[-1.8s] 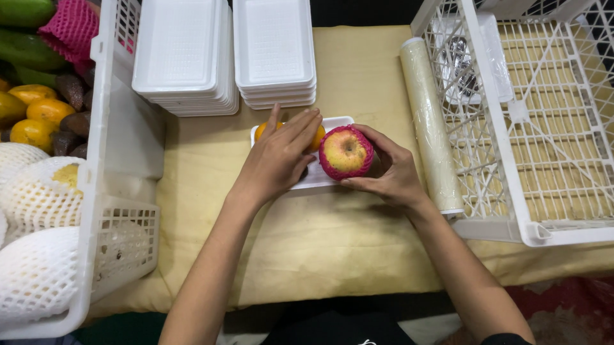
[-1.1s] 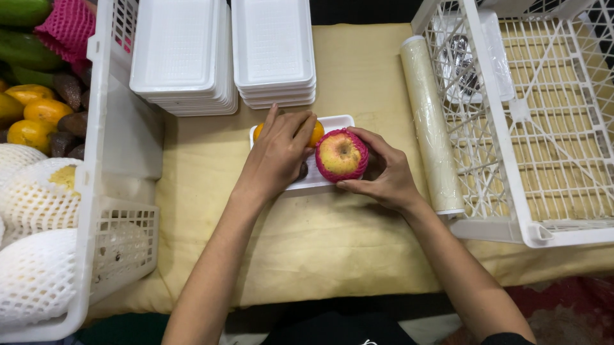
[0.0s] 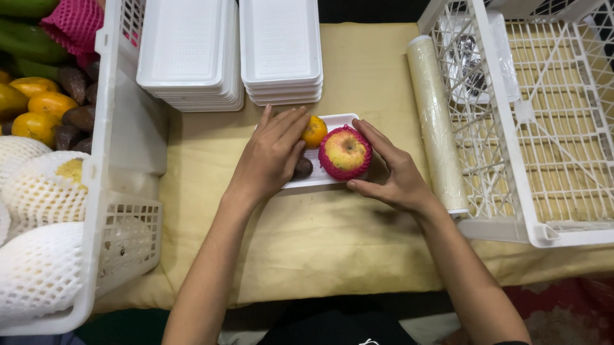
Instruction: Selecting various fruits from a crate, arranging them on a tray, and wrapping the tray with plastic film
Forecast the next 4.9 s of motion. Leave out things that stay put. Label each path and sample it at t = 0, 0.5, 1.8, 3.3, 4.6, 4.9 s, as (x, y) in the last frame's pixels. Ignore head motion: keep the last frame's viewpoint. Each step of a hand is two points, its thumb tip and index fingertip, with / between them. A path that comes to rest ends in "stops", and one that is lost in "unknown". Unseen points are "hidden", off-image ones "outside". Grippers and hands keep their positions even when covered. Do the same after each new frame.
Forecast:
left hand: (302, 143)/(310, 117) (308, 174)/(300, 160) (295, 180)/(284, 163) (351, 136)/(351, 124) (429, 103)/(425, 73) (436, 94)/(422, 79)
right hand: (347, 186)/(357, 123) (352, 179)/(358, 128) (351, 179)/(359, 130) (418, 160)/(440, 121) (424, 156)/(450, 124) (420, 157)/(446, 127)

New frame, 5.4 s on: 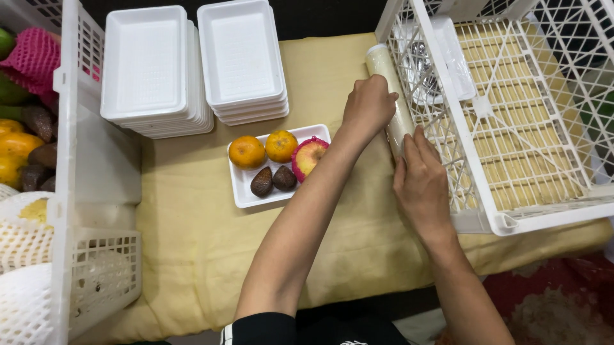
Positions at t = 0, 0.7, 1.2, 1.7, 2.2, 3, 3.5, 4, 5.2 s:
roll of plastic film: (399, 128) (397, 129) (393, 129) (395, 124) (395, 121) (394, 114) (390, 112) (382, 115) (390, 105)
left hand: (392, 91)/(382, 101) (392, 103)/(377, 100) (385, 106)/(369, 98) (375, 106)/(370, 96) (372, 110)/(369, 97) (370, 117)/(372, 108) (376, 78)/(365, 83) (362, 82)/(362, 86) (371, 113)/(371, 113)
right hand: (401, 158)/(405, 136) (399, 153)/(403, 129) (393, 147)/(401, 122) (395, 147)/(405, 122) (395, 149)/(406, 122) (395, 146)/(410, 118) (391, 148)/(408, 119) (385, 151)/(403, 121) (395, 144)/(413, 107)

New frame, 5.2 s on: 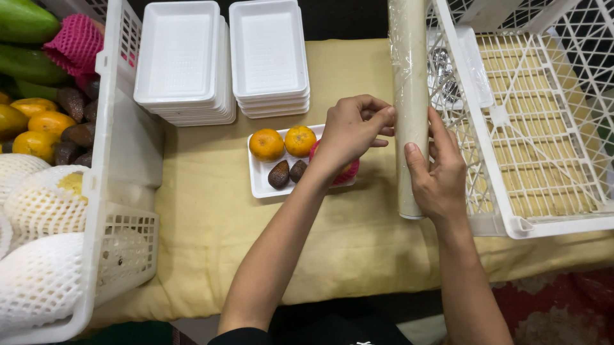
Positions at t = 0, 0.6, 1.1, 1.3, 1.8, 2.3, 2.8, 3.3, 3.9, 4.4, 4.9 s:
roll of plastic film: (412, 105) (411, 103) (412, 104) (411, 104) (406, 103) (402, 106) (403, 111) (404, 110) (408, 108) (404, 110) (443, 109)
left hand: (393, 111)/(393, 112) (388, 118)/(388, 123) (385, 112)/(380, 107) (389, 118)/(388, 116) (374, 114)/(377, 119) (360, 126)/(362, 127) (348, 129)/(352, 132) (340, 133)/(345, 135) (386, 174)/(385, 169) (363, 173)/(364, 175) (362, 171)/(364, 156)
right hand: (414, 143)/(435, 109) (414, 144)/(435, 109) (413, 143)/(435, 106) (410, 142)/(434, 106) (401, 146)/(428, 105) (386, 159)/(413, 112) (400, 148)/(408, 116) (395, 148)/(425, 100) (403, 141)/(429, 95) (401, 140)/(429, 92) (430, 139)/(473, 88)

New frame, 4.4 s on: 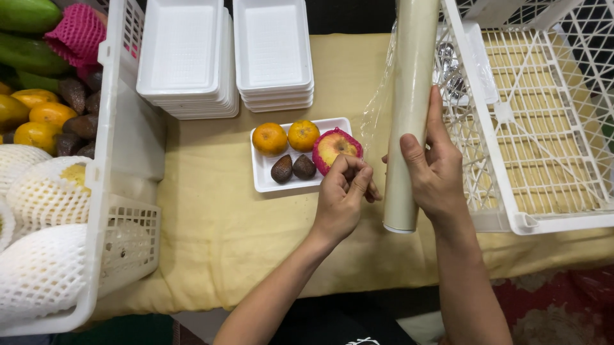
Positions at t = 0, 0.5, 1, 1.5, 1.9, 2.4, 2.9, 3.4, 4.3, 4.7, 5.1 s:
roll of plastic film: (411, 105) (451, 105) (417, 115) (405, 128) (402, 128) (404, 132) (399, 138) (397, 142) (398, 144) (394, 145) (388, 145)
left hand: (368, 169)/(369, 171) (368, 167)/(369, 152) (380, 70)/(404, 89) (362, 77)/(364, 82) (349, 79)/(356, 81) (368, 71)/(369, 74) (355, 71)/(358, 73) (339, 71)/(343, 73) (341, 72)/(340, 69) (323, 79)/(322, 80) (304, 85)/(306, 85)
right hand: (408, 135)/(437, 88) (437, 135)/(481, 83) (420, 158)/(445, 106) (407, 160)/(429, 112) (407, 165)/(425, 118) (410, 167)/(426, 123) (407, 169)/(421, 126) (404, 169)/(415, 128) (397, 185)/(406, 131) (386, 187)/(418, 129) (397, 182)/(391, 149)

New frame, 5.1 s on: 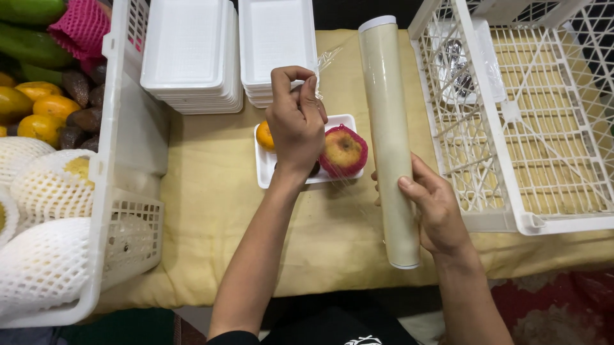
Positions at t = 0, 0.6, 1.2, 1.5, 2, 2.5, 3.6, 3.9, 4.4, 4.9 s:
roll of plastic film: (391, 142) (396, 141) (422, 125) (421, 122) (424, 125) (417, 122) (436, 140) (425, 156) (421, 155) (398, 153)
left hand: (307, 80)/(310, 80) (293, 79)/(297, 79) (361, 154)/(367, 158) (385, 194)/(381, 201) (359, 199)/(353, 207) (380, 210)/(387, 199) (364, 186)/(393, 185) (349, 134)/(403, 145) (348, 105)/(359, 117) (314, 105)/(317, 117)
right hand: (400, 180)/(395, 146) (383, 184)/(387, 169) (406, 177)/(405, 162) (406, 170)/(406, 157) (410, 166)/(408, 157) (412, 156)/(402, 154) (430, 190)/(424, 170) (427, 208)/(416, 180) (428, 199)/(411, 184) (397, 186)/(400, 159)

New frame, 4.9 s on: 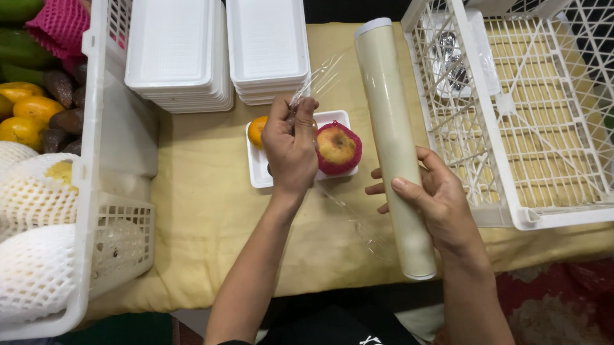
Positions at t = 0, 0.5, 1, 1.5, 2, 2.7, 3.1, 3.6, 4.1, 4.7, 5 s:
roll of plastic film: (395, 149) (385, 141) (391, 143) (393, 145) (391, 150) (403, 159) (406, 152) (401, 153) (401, 155) (393, 158) (391, 159)
left hand: (309, 100)/(311, 113) (273, 96)/(280, 105) (252, 95)/(256, 110) (226, 94)/(232, 108) (216, 102)/(222, 115) (213, 112)/(218, 123) (209, 113)/(214, 123) (211, 119)/(215, 129) (217, 124)/(216, 131) (231, 129)/(223, 136) (238, 131)/(228, 133)
right hand: (394, 182)/(397, 154) (387, 187)/(386, 158) (380, 184)/(380, 172) (384, 188)/(379, 168) (395, 174)/(387, 160) (413, 170)/(399, 148) (413, 174)/(412, 136) (401, 170)/(406, 132) (399, 168)/(404, 135) (389, 167)/(401, 131) (381, 167)/(397, 126)

